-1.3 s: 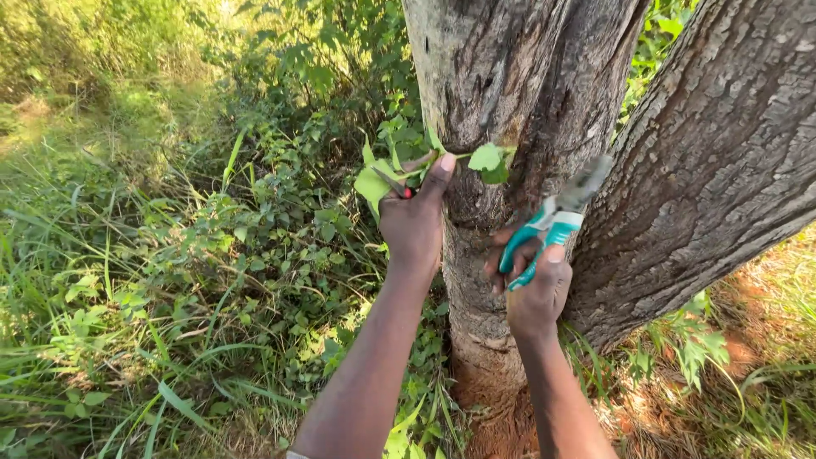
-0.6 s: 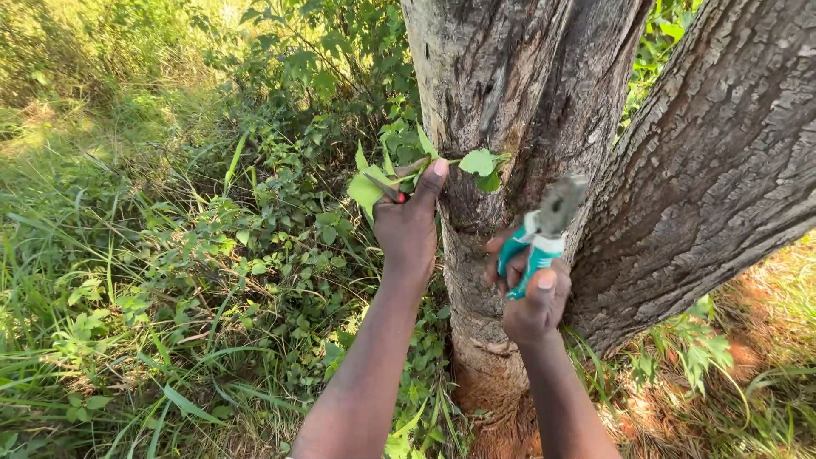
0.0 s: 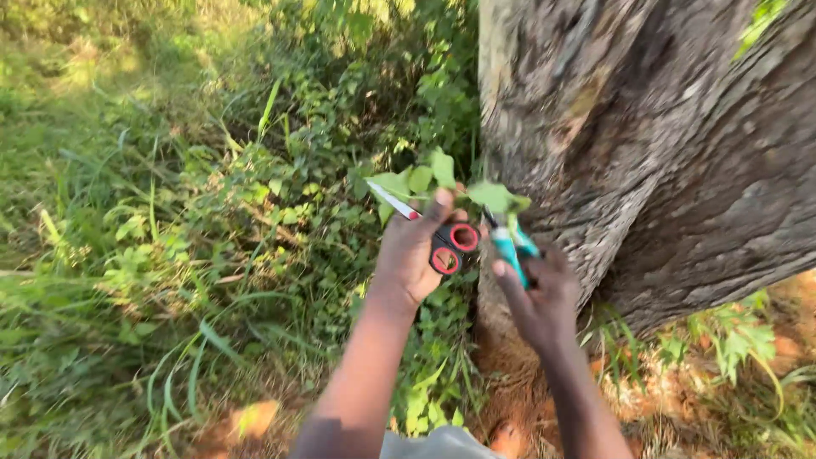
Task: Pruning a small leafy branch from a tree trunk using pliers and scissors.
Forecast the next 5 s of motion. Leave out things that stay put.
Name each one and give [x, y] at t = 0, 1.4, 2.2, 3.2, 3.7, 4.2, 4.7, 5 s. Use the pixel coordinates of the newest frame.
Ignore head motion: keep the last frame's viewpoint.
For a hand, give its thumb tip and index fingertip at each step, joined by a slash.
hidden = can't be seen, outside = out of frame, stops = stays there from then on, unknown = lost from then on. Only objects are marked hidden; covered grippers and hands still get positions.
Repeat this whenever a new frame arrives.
teal-handled pliers: [507, 242] [407, 233] [402, 242] stops
black and red scissors: [421, 221] [459, 272] [484, 259] [483, 262] stops
small leafy branch: [440, 186] [432, 222] [417, 231] [414, 236] [406, 235] [410, 236] stops
left hand: [440, 198]/[450, 189] [444, 230]/[434, 219] [422, 240]/[412, 226] [433, 243]/[423, 230] [424, 239]/[413, 225] [433, 240]/[421, 228] stops
right hand: [497, 270]/[506, 266] [450, 302]/[467, 278] [471, 296]/[462, 298] [474, 295]/[465, 304] [471, 302]/[466, 314] [465, 297]/[466, 313] [468, 301]/[465, 314] [466, 299]/[472, 317]

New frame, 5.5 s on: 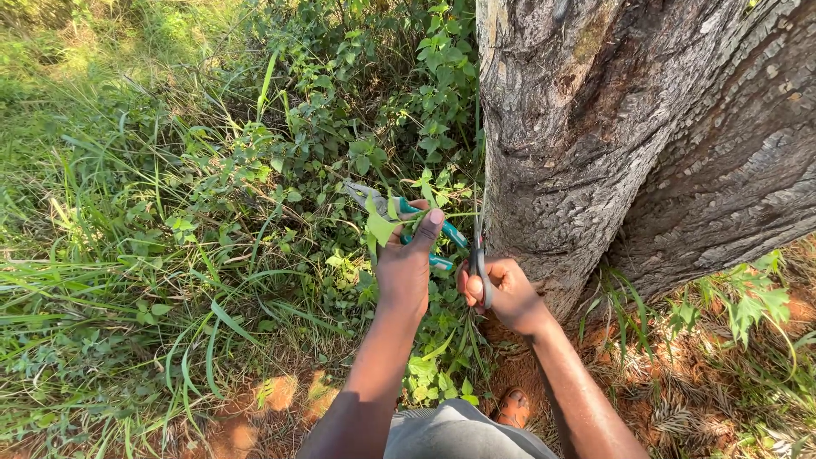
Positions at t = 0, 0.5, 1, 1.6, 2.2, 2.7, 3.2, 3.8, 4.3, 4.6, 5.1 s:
left hand: [435, 218]/[424, 206] [432, 215]/[420, 202] [441, 220]/[428, 207] [441, 219]/[429, 209] [433, 217]/[419, 204] [448, 225]/[437, 214] [438, 220]/[427, 209] [436, 221]/[426, 211] [449, 226]/[439, 217] [439, 221]/[429, 208] [447, 225]/[435, 215]

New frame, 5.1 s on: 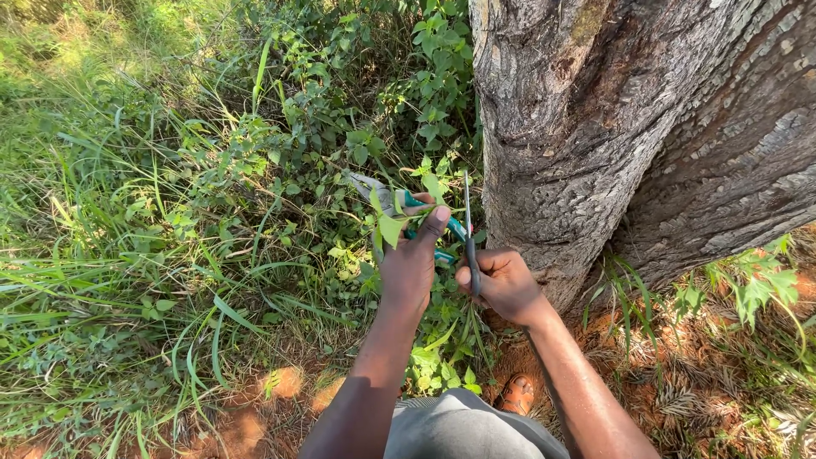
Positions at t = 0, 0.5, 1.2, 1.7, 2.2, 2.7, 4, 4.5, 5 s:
teal-handled pliers: [407, 212] [408, 213] [409, 214] [408, 213] [413, 214] [407, 213] [419, 222] [390, 218] [402, 228]
black and red scissors: [469, 232] [469, 237] [470, 238] [472, 237] [469, 238] [465, 240] [493, 205] [490, 206] [535, 184]
small leafy branch: [409, 212] [410, 213] [412, 214] [411, 211] [415, 215] [411, 213] [424, 221] [435, 223] [460, 194]
left hand: [442, 216]/[430, 206] [446, 217]/[437, 207] [448, 217]/[436, 203] [444, 214]/[436, 204] [452, 219]/[443, 211] [444, 214]/[433, 202] [455, 227]/[446, 214] [420, 209]/[404, 184] [415, 223]/[345, 186]
right hand: [460, 273]/[468, 292] [461, 279]/[461, 291] [459, 278]/[461, 295] [457, 278]/[468, 298] [459, 278]/[466, 295] [455, 284]/[460, 297] [470, 234]/[469, 231] [475, 246]/[482, 251] [497, 228]/[504, 234]

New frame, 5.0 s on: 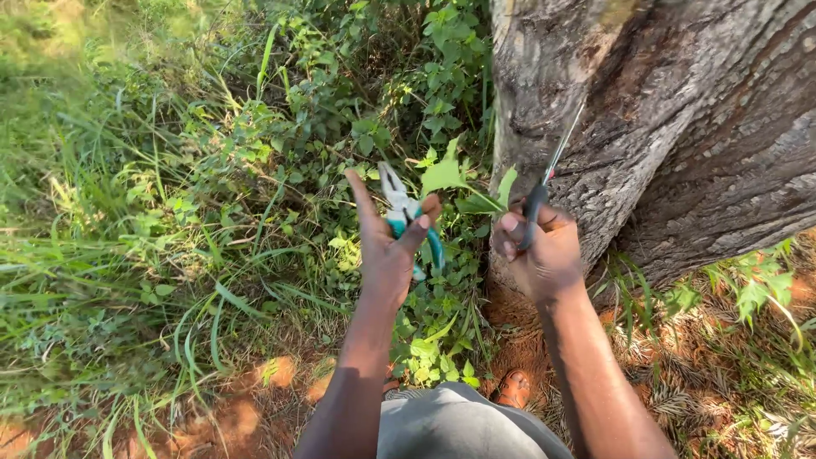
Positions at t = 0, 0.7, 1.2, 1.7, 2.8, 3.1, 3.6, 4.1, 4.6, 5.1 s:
teal-handled pliers: [409, 219] [452, 261] [443, 257] [432, 247] [427, 246] [431, 246] [423, 238] [434, 246] stops
black and red scissors: [547, 179] [511, 185] [487, 212] [498, 197] [476, 231] [477, 236] [477, 227] [475, 237] stops
small leafy branch: [469, 186] [438, 211] [439, 199] [448, 203] [414, 189] [415, 187] [422, 182] [424, 185] stops
left hand: [422, 215]/[352, 174] [478, 243]/[471, 219] [467, 216]/[468, 213] [475, 237]/[470, 223] [449, 206]/[446, 202] [449, 203]/[447, 201] [459, 206]/[456, 202] [464, 208]/[460, 206] stops
right hand: [506, 222]/[513, 229] [503, 227]/[507, 239] [478, 231]/[476, 224] [491, 233]/[486, 230] [462, 272]/[477, 289] [465, 277]/[468, 286] [463, 272]/[478, 286] [460, 282]/[467, 283] stops

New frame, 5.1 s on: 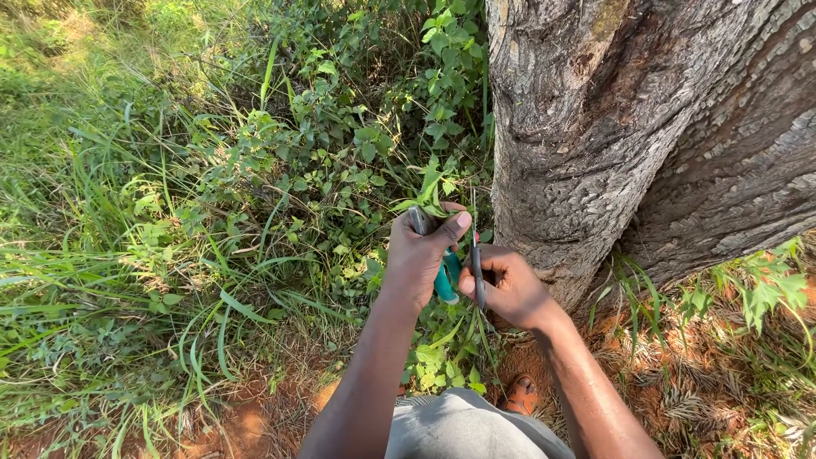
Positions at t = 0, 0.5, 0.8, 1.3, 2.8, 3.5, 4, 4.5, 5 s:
black and red scissors: [476, 242] [491, 231] [496, 227] [520, 196] [471, 237] stops
small leafy branch: [428, 195] [425, 194] [439, 203] [454, 211] [426, 199] [431, 206] [431, 204] [434, 210] [439, 204]
left hand: [468, 220]/[461, 212] [459, 213]/[456, 207] [469, 228]/[465, 223] [489, 253]/[482, 216] [458, 215]/[455, 211] [465, 224]/[460, 218] [461, 219]/[458, 213] [467, 225]/[460, 218] [467, 221]/[464, 216]
right hand: [461, 287]/[468, 289] [465, 278]/[478, 293] [489, 241]/[486, 219] [501, 231]/[498, 225] [460, 283]/[482, 293] [460, 289]/[469, 287] [457, 283]/[468, 295] stops

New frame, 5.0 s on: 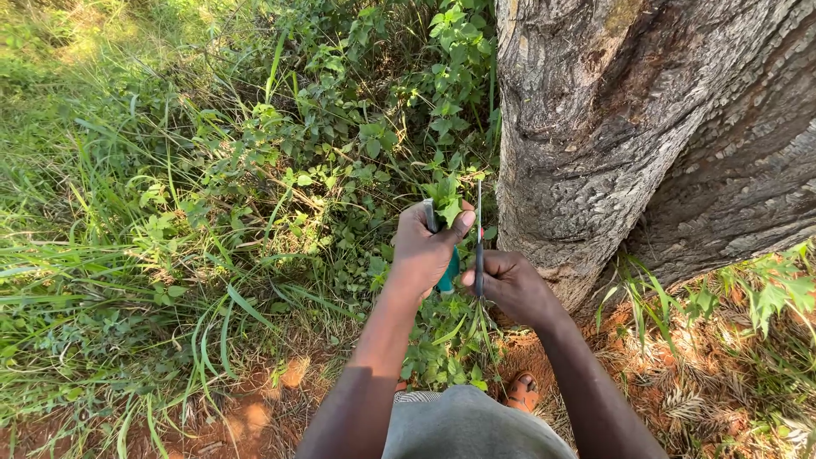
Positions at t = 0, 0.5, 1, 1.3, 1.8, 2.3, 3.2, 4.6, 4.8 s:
teal-handled pliers: [442, 249] [444, 251] [436, 247] [437, 251] [437, 253] [438, 252] [446, 242] [442, 230] [443, 230]
black and red scissors: [479, 236] [479, 239] [477, 240] [487, 238] [479, 239] [482, 234] [498, 200] [489, 238] [488, 233]
small leafy branch: [445, 199] [445, 201] [445, 203] [435, 204] [446, 206] [448, 199] [472, 224] [457, 217] [459, 218]
left hand: [473, 216]/[470, 211] [473, 218]/[470, 213] [472, 221]/[468, 219] [466, 217]/[459, 213] [470, 223]/[468, 220] [466, 212]/[461, 219] [494, 258]/[482, 186] [477, 218]/[470, 211] [474, 218]/[470, 210]
right hand: [462, 281]/[474, 290] [464, 284]/[476, 287] [464, 286]/[477, 290] [473, 272]/[472, 290] [465, 284]/[478, 293] [463, 280]/[475, 290] [491, 241]/[490, 243] [476, 284]/[480, 288] [477, 279]/[487, 291]

